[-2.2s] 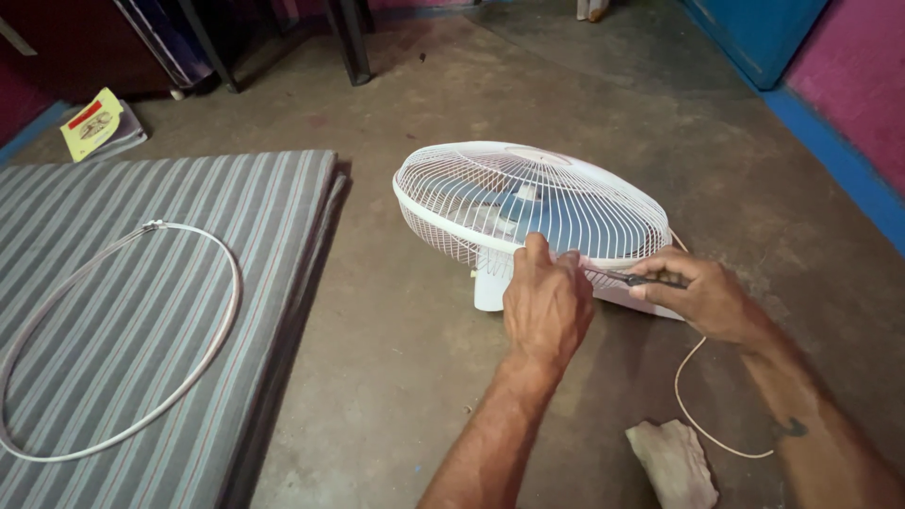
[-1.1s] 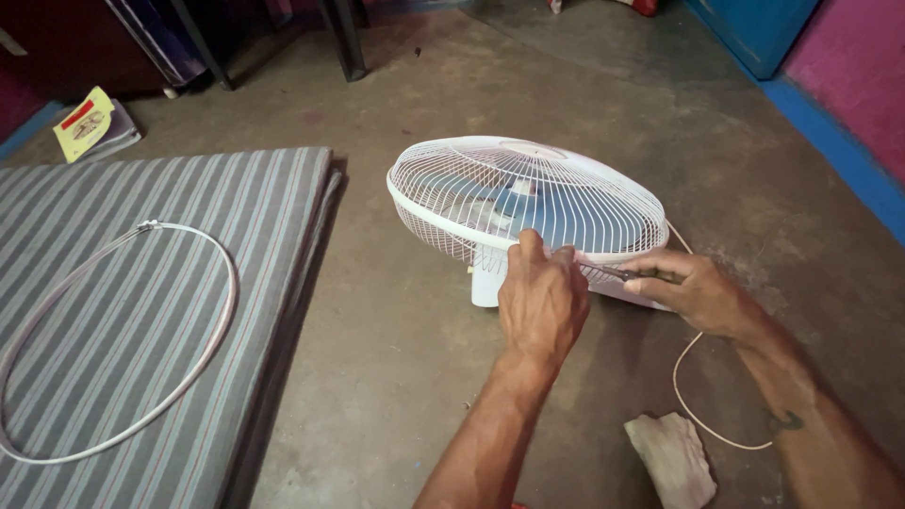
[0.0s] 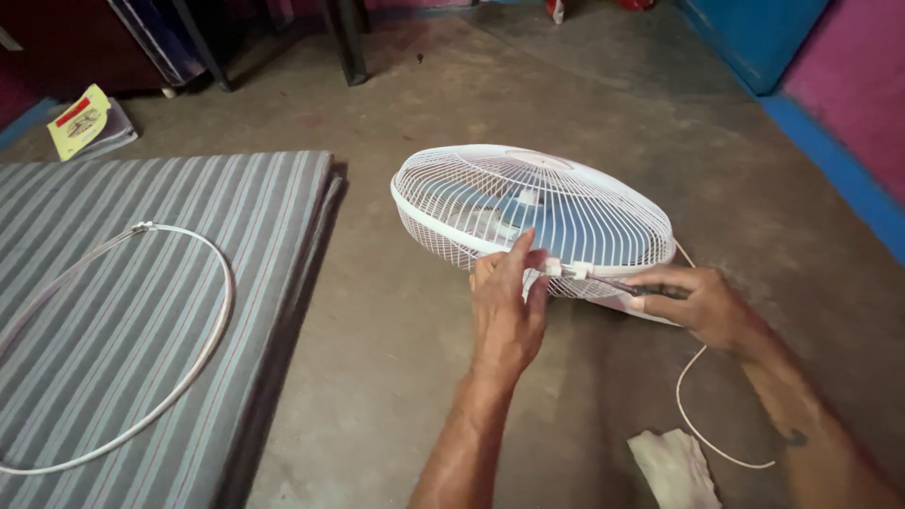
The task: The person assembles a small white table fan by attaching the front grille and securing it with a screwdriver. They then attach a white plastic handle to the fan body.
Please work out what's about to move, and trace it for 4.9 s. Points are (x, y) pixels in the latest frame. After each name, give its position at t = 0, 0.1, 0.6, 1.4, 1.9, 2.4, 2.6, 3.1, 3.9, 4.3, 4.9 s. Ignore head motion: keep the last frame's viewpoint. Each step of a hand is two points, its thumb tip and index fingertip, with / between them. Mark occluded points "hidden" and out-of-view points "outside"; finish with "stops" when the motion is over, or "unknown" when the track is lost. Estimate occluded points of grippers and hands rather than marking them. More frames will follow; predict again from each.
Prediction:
dark-handled screwdriver: (642, 288) (641, 289) (678, 279) (694, 287) (686, 281) (678, 284) (691, 287) (678, 289) (658, 309) (650, 304) (640, 314)
white plastic fan rim band: (458, 236) (452, 234) (486, 185) (501, 225) (501, 220) (497, 229) (497, 232) (488, 226) (463, 235) (460, 236) (454, 253)
white table fan with blue blades: (532, 223) (526, 220) (550, 181) (585, 208) (579, 205) (579, 208) (579, 206) (576, 206) (548, 216) (546, 226) (548, 233)
white wire front fan grille: (539, 171) (534, 170) (562, 135) (600, 160) (598, 157) (595, 160) (596, 158) (590, 157) (559, 170) (557, 177) (558, 179)
left hand: (542, 279)/(528, 228) (541, 278)/(519, 226) (581, 241)/(584, 211) (601, 275)/(602, 256) (600, 274)/(594, 257) (596, 282)/(585, 267) (591, 284)/(583, 269) (577, 287)/(580, 259) (572, 283)/(573, 270) (569, 283)/(569, 277) (560, 300)/(563, 291)
right hand: (638, 305)/(626, 280) (640, 307)/(627, 284) (675, 294)/(665, 267) (676, 302)/(680, 279) (668, 297)/(674, 274) (667, 301)/(672, 284) (663, 302)/(662, 288) (667, 308)/(656, 286) (653, 328)/(642, 298) (647, 317)/(629, 294) (634, 326)/(623, 307)

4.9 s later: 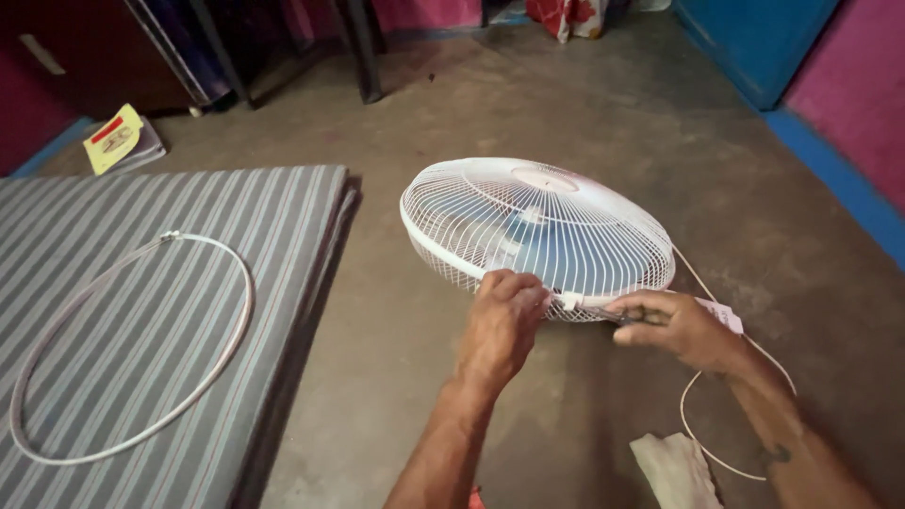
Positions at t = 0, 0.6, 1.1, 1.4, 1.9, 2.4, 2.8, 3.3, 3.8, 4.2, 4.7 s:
dark-handled screwdriver: (628, 318) (628, 324) (610, 326) (627, 323) (629, 328) (616, 323) (614, 328) (625, 329) stops
white plastic fan rim band: (447, 257) (442, 260) (440, 265) (440, 263) (437, 265) stops
left hand: (546, 302)/(549, 293) (544, 311)/(545, 302) (544, 311)/(545, 304) (545, 312)/(545, 306) (546, 316)/(546, 309) (545, 316)/(545, 310) (545, 317)/(545, 310) (545, 316)/(544, 303) (545, 320)/(537, 283) stops
right hand: (622, 329)/(613, 312) (615, 338)/(606, 319) (615, 330)/(603, 327) (615, 337)/(607, 320) (618, 347)/(611, 324) (614, 338)/(605, 328) (613, 336)/(600, 329) (614, 348)/(605, 326) (622, 337)/(607, 331) (618, 345)/(613, 328) (622, 337)/(609, 325)

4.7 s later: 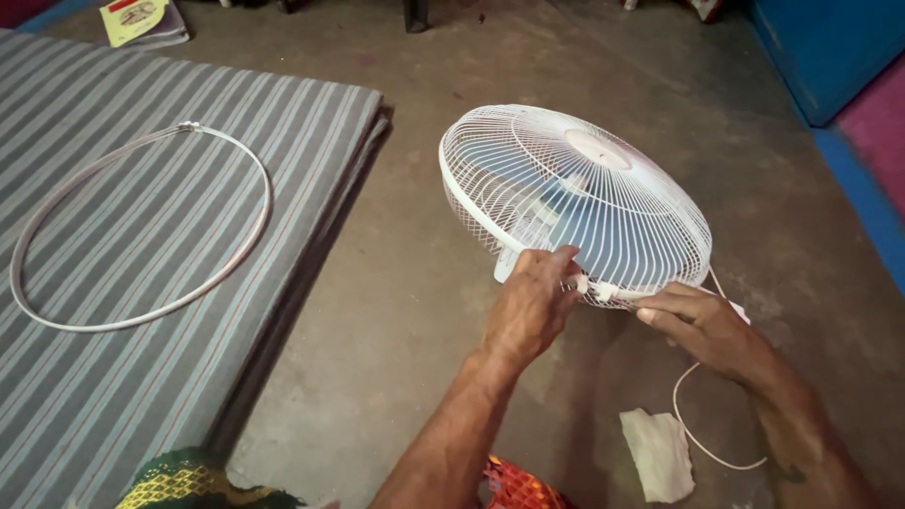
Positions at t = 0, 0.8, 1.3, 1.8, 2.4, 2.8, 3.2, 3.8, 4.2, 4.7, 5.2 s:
dark-handled screwdriver: (648, 310) (656, 314) (645, 311) (641, 308) (658, 309) (659, 315) (647, 311) (643, 312) (650, 315) (583, 398) (628, 400)
white plastic fan rim band: (474, 212) (478, 214) (479, 213) (480, 210) (482, 210) (484, 214) (483, 215) (481, 218) (481, 218) (464, 243) (465, 249)
white wire front fan grille: (594, 158) (598, 159) (602, 157) (601, 156) (605, 155) (607, 156) (604, 159) (609, 155) (611, 153) (590, 177) (601, 174)
left hand: (576, 294)/(574, 249) (575, 293)/(575, 253) (577, 293)/(576, 252) (579, 287)/(579, 251) (586, 283)/(585, 277) (584, 285)/(585, 279) (583, 286)/(583, 280) (583, 288)/(582, 286) (583, 291)/(583, 285) (564, 311)/(561, 314) (570, 329)/(568, 322)
right hand: (646, 323)/(632, 309) (640, 333)/(630, 307) (647, 319)/(631, 308) (642, 318)/(627, 303) (644, 320)/(630, 300) (637, 330)/(631, 303) (642, 326)/(626, 302) (645, 327)/(630, 313) (643, 332)/(635, 317) (579, 402)/(577, 407) (634, 356)/(625, 367)

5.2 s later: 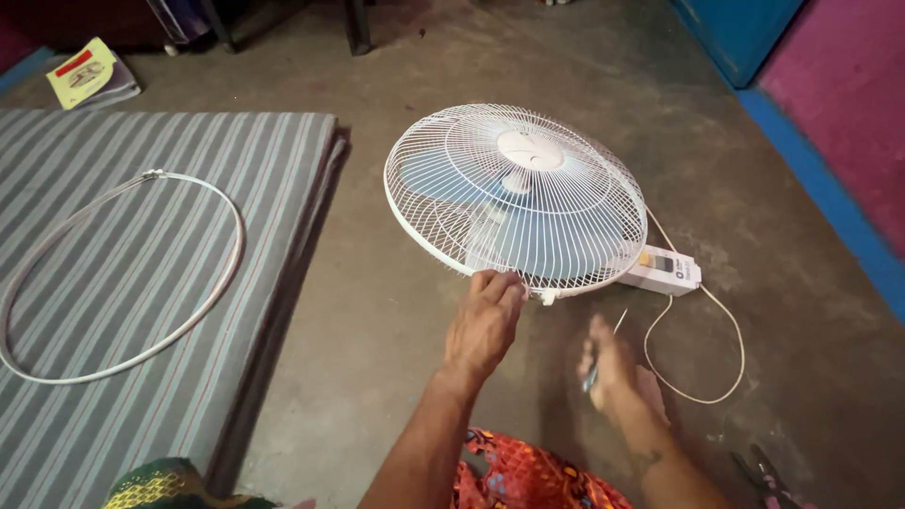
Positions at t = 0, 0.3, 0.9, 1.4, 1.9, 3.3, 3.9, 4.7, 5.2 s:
dark-handled screwdriver: (600, 361) (565, 340) (571, 331) (571, 332) (571, 339) (673, 320) (588, 288) (577, 239) (575, 245)
white plastic fan rim band: (421, 243) (421, 251) (420, 247) (388, 259) (386, 289) (704, 199) (663, 155) (654, 124) (650, 120)
left hand: (525, 299)/(523, 293) (520, 308)/(522, 300) (517, 295)/(521, 290) (468, 293)/(448, 279) (474, 282)/(470, 286) (476, 285)/(457, 285) (494, 274)/(496, 250) (498, 277)/(508, 278) (491, 266)/(510, 304)
right hand: (598, 319)/(593, 331) (588, 278)/(585, 292) (580, 289)/(592, 300) (587, 290)/(593, 300) (583, 291)/(586, 301) (707, 267)/(696, 279) (572, 231)/(578, 238) (536, 249)/(553, 231) (535, 261)/(551, 233)

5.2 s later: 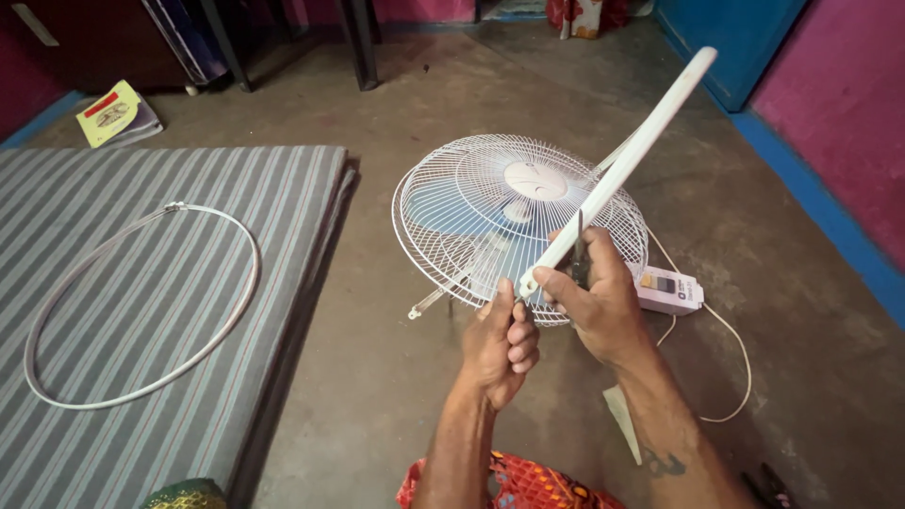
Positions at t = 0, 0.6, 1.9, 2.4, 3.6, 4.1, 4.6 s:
dark-handled screwdriver: (578, 257) (583, 260) (601, 295) (648, 288) (618, 294) (625, 308) (652, 330)
white plastic fan rim band: (641, 144) (638, 147) (679, 240) (675, 255) (653, 249) (369, 183) (563, 85)
left hand: (500, 280)/(518, 315) (511, 288)/(524, 316) (529, 271)/(542, 290) (614, 298)/(616, 267) (397, 402)/(390, 410) (358, 259)/(350, 253) (425, 152)/(423, 136)
right hand: (541, 273)/(556, 247) (544, 269)/(557, 235) (586, 264)/(579, 254) (657, 258)/(640, 253) (628, 257)/(622, 259) (623, 266)/(613, 273) (636, 287)/(648, 278)

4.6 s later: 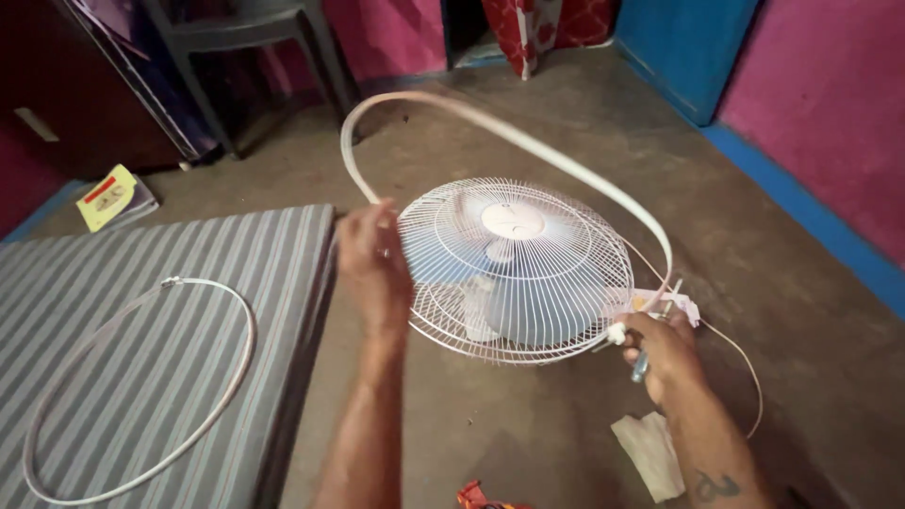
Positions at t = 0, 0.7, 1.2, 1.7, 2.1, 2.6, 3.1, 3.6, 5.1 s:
dark-handled screwdriver: (645, 359) (663, 199) (637, 257) (650, 253) (652, 256) (654, 261) (669, 253) (737, 245) (657, 263)
white plastic fan rim band: (516, 137) (570, 86) (559, 146) (574, 150) (514, 197) (485, 212) (546, 179) (679, 145) (709, 163)
left hand: (392, 216)/(388, 202) (498, 240)/(482, 208) (494, 230)/(480, 197) (536, 201)/(528, 179) (570, 248)/(566, 225) (576, 247)/(568, 230) (555, 265)/(569, 244) (512, 286)/(532, 253) (530, 267)/(541, 241)
right hand: (622, 316)/(633, 306) (614, 177)/(634, 129) (623, 201)/(624, 196) (650, 186)/(626, 200) (650, 186)/(639, 197) (643, 203)/(645, 207) (655, 192)/(651, 206) (682, 186)/(681, 200) (634, 195)/(631, 196)

